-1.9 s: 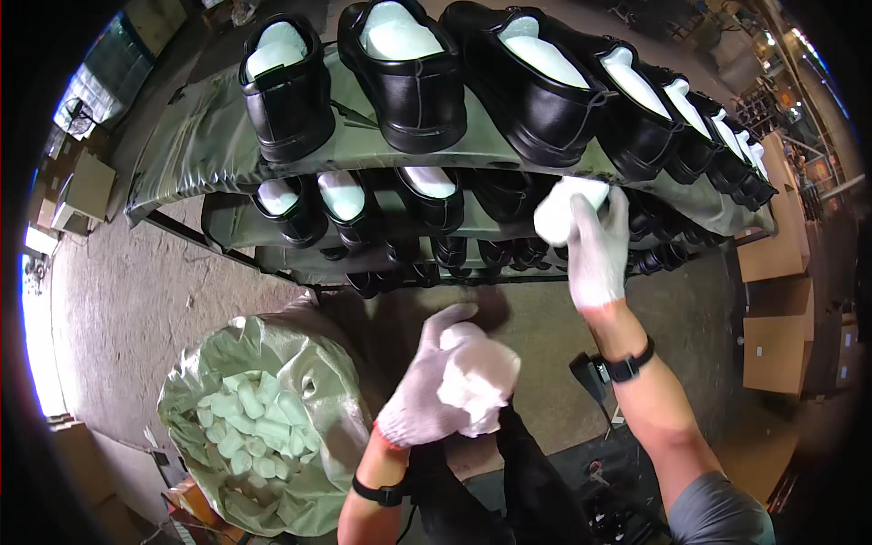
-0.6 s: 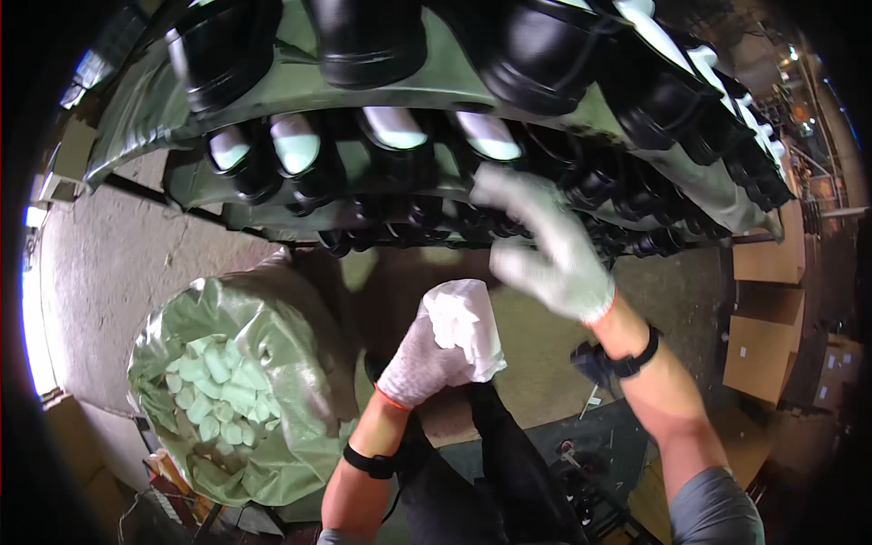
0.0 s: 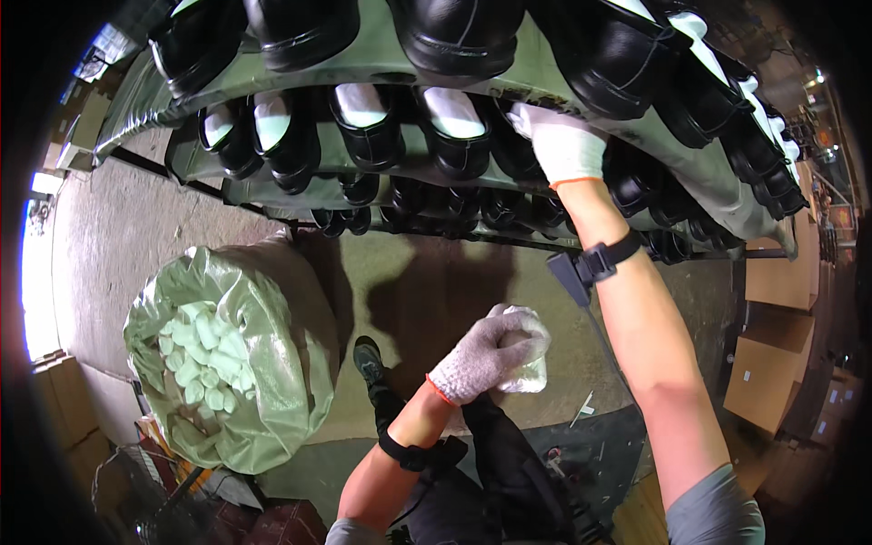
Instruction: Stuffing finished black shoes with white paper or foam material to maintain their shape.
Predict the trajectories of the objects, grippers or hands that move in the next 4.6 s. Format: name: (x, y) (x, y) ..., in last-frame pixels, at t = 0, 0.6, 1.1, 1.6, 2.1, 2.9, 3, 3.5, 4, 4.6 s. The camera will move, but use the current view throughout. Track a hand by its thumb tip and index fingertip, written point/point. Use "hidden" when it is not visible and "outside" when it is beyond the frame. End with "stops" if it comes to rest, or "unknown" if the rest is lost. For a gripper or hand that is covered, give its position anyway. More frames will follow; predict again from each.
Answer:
white shoe stuffing wad: (522, 120) (511, 134) stops
white shoe stuffing wad: (523, 354) (483, 303) (529, 215) (567, 136) hidden hidden hidden hidden (567, 151) (567, 151)
white shoe stuffing wad: hidden hidden hidden hidden hidden hidden hidden (231, 365) (299, 339) (645, 182)
left hand: (525, 347)/(530, 339) (497, 319)/(466, 263) (605, 299)/(641, 267) (514, 363)/(523, 346) (264, 373)/(241, 362) (253, 328)/(226, 317) (272, 323)/(237, 312) (259, 411)/(215, 364) (237, 343)/(234, 331) (243, 368)/(219, 344)
right hand: (520, 104)/(536, 100) (514, 176)/(520, 147) (608, 304)/(613, 227) (572, 128)/(579, 128) (583, 124)/(588, 117) (626, 135)/(620, 123) (650, 130)/(643, 117) (233, 388)/(226, 341) (296, 355)/(326, 298) (666, 165)/(690, 168)

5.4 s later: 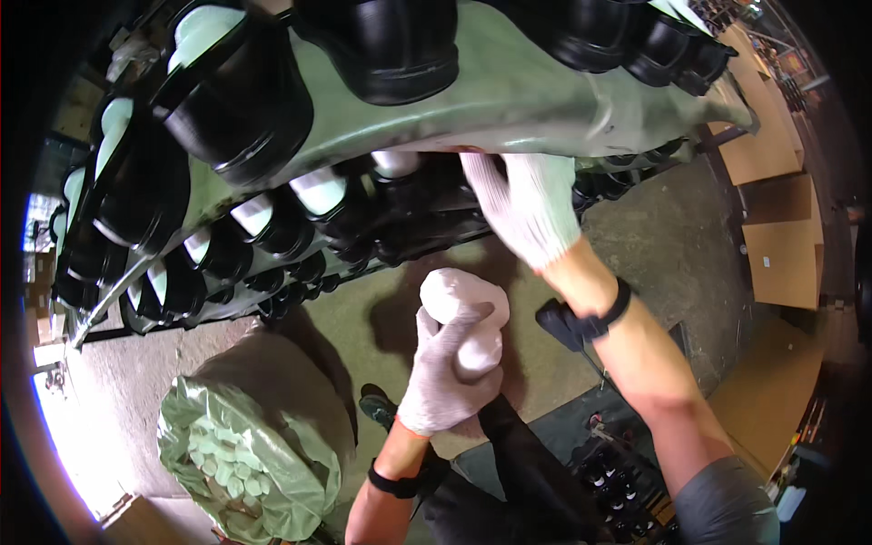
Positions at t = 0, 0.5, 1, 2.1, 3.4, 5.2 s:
white shoe stuffing wad: (461, 297) (631, 170) hidden hidden hidden hidden
white shoe stuffing wad: (478, 352) (589, 286) (559, 338) (591, 85) (592, 279) hidden
left hand: (491, 370)/(492, 310) (564, 297)/(596, 261) (541, 356)/(564, 311) (494, 384)/(501, 357) (590, 284)/(580, 258) (269, 428)/(253, 431)
right hand: (479, 149)/(475, 126) (652, 152)/(643, 140) (609, 52)/(597, 37) (598, 72)/(610, 44) (591, 310)/(612, 242) (287, 435)/(274, 423)

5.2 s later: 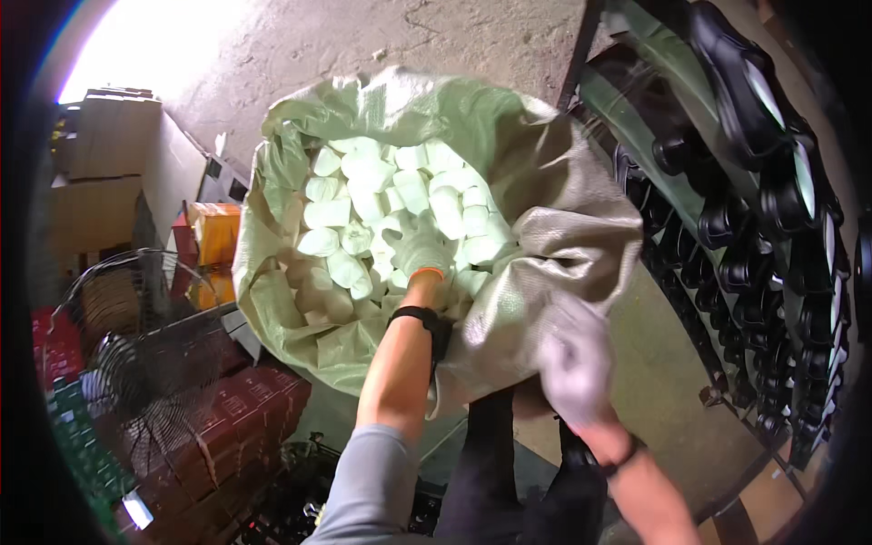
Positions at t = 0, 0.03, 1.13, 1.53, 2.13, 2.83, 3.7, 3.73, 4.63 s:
white shoe stuffing wad: hidden hidden (716, 408) (800, 492) (814, 457) hidden hidden hidden hidden
white shoe stuffing wad: hidden hidden (688, 452) (713, 497) (694, 488) (711, 477) (732, 468) (728, 475) (780, 425)
white shoe stuffing wad: hidden hidden hidden (736, 470) (711, 462) (728, 453) (746, 444) (745, 443) (680, 441)
left hand: (441, 242)/(412, 218) (431, 245)/(404, 223) (675, 457)/(714, 434) (705, 501)/(725, 491) (687, 492)/(703, 481) (705, 483)/(720, 469) (725, 471)/(740, 454) (727, 467)/(739, 450) (672, 457)/(676, 444)
right hand: (592, 355)/(602, 330) (523, 313)/(534, 276) (688, 448)/(718, 406) unknown

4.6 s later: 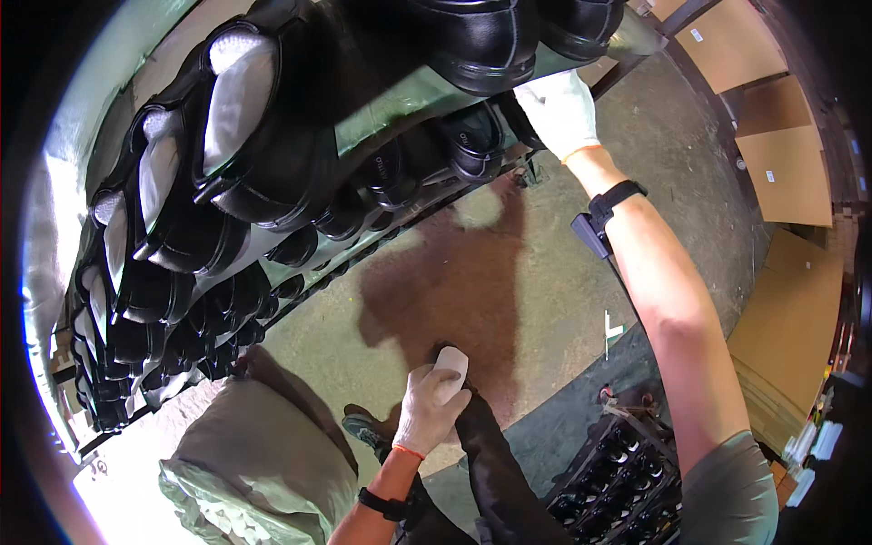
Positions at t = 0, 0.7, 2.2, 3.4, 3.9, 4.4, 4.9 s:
white shoe stuffing wad: (450, 371) (440, 317) (472, 130) hidden hidden hidden hidden
white shoe stuffing wad: hidden hidden hidden hidden hidden (227, 514) (313, 323)
left hand: (464, 396)/(453, 376) (445, 347)/(423, 307) (393, 399)/(389, 366) (269, 501)/(267, 490) (222, 498)/(219, 506) (251, 480)/(249, 478) (254, 490)/(256, 484)
right hand: (520, 86)/(529, 80) (521, 90)/(531, 83) (460, 130)/(470, 125) (240, 526)/(219, 519) (240, 478)/(232, 467) (224, 512)/(222, 499) (322, 317)/(352, 274)

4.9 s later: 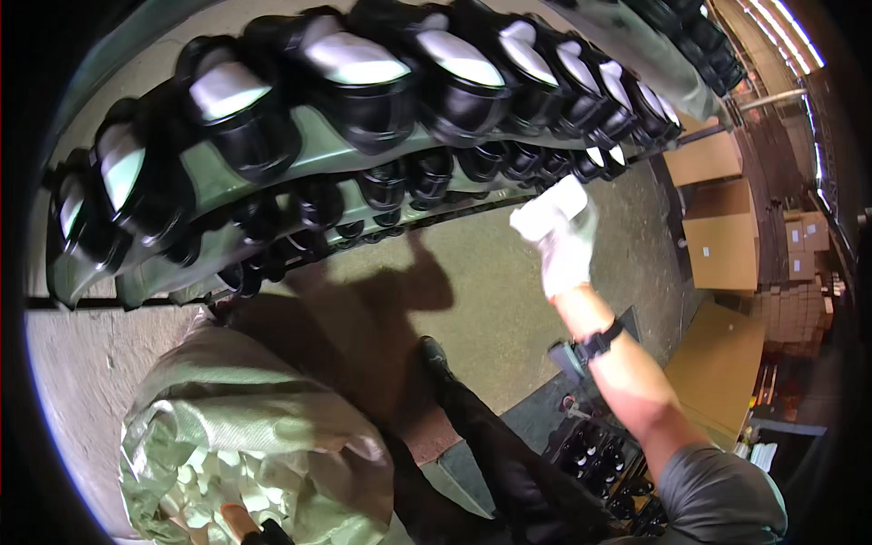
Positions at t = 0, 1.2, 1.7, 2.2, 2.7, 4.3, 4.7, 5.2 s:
white shoe stuffing wad: (548, 208) (563, 142) (563, 150) (563, 150) (563, 150) (563, 150) (563, 150) hidden
white shoe stuffing wad: hidden hidden (534, 269) (539, 249) (559, 207) (518, 156) (518, 156) hidden
white shoe stuffing wad: hidden hidden hidden (518, 334) hidden (514, 266) (496, 231) (495, 122)
left hand: (220, 465)/(223, 458) (224, 490)/(215, 468) (491, 299)/(505, 247) (518, 294)/(505, 259) (529, 251)/(512, 201) (497, 250)/(494, 242) (503, 254)/(504, 254) (339, 435)/(323, 426)
right hand: (553, 208)/(570, 192) (554, 136)/(562, 126) (529, 252)/(498, 253) (538, 254)/(520, 227) (578, 182)/(558, 171) (516, 297)/(504, 223) (508, 254)/(509, 188) (489, 117)/(499, 101)

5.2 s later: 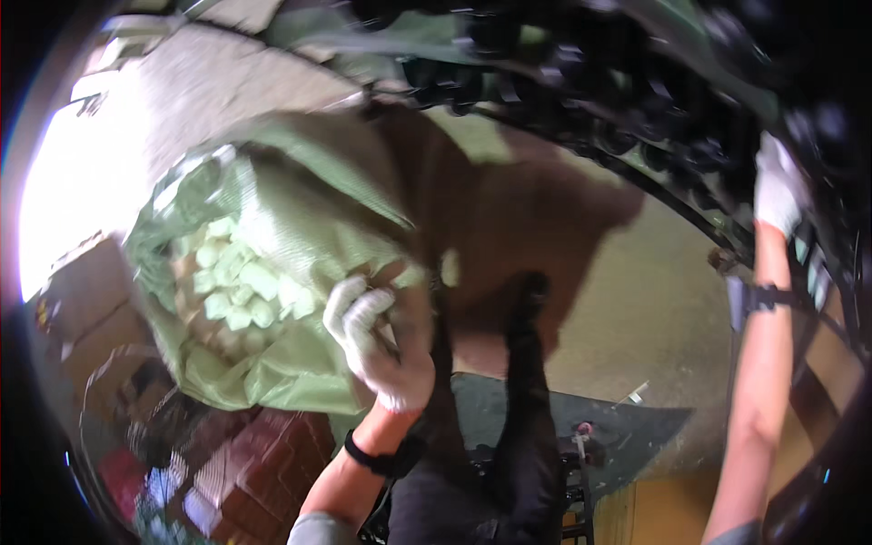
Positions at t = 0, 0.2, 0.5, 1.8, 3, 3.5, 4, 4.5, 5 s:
white shoe stuffing wad: (770, 150) hidden hidden hidden (775, 174) (775, 174) (775, 174) (775, 174) hidden
white shoe stuffing wad: hidden hidden hidden (326, 270) (714, 287) (714, 113) (733, 121) (733, 121) hidden
white shoe stuffing wad: hidden hidden hidden hidden (598, 287) (579, 293) (567, 237) (668, 203) (705, 103)
white shoe stuffing wad: hidden hidden hidden (367, 323) (548, 288) (544, 324) (516, 254) (589, 251) (626, 263)
left hand: (391, 313)/(382, 294) (278, 294)/(265, 290) (310, 286)/(296, 264) (355, 301)/(366, 299) (582, 333)/(588, 191) (572, 356)/(576, 254) (516, 252)/(552, 168) (588, 204)/(617, 191) (655, 283)/(649, 215)
right hand: (767, 140)/(781, 136) (777, 148)/(787, 141) (753, 149)/(762, 145) (354, 294)/(351, 277) (656, 295)/(706, 239) (709, 98)/(721, 104) (682, 150)/(699, 126) (662, 226)/(705, 166) (732, 93)/(740, 100)

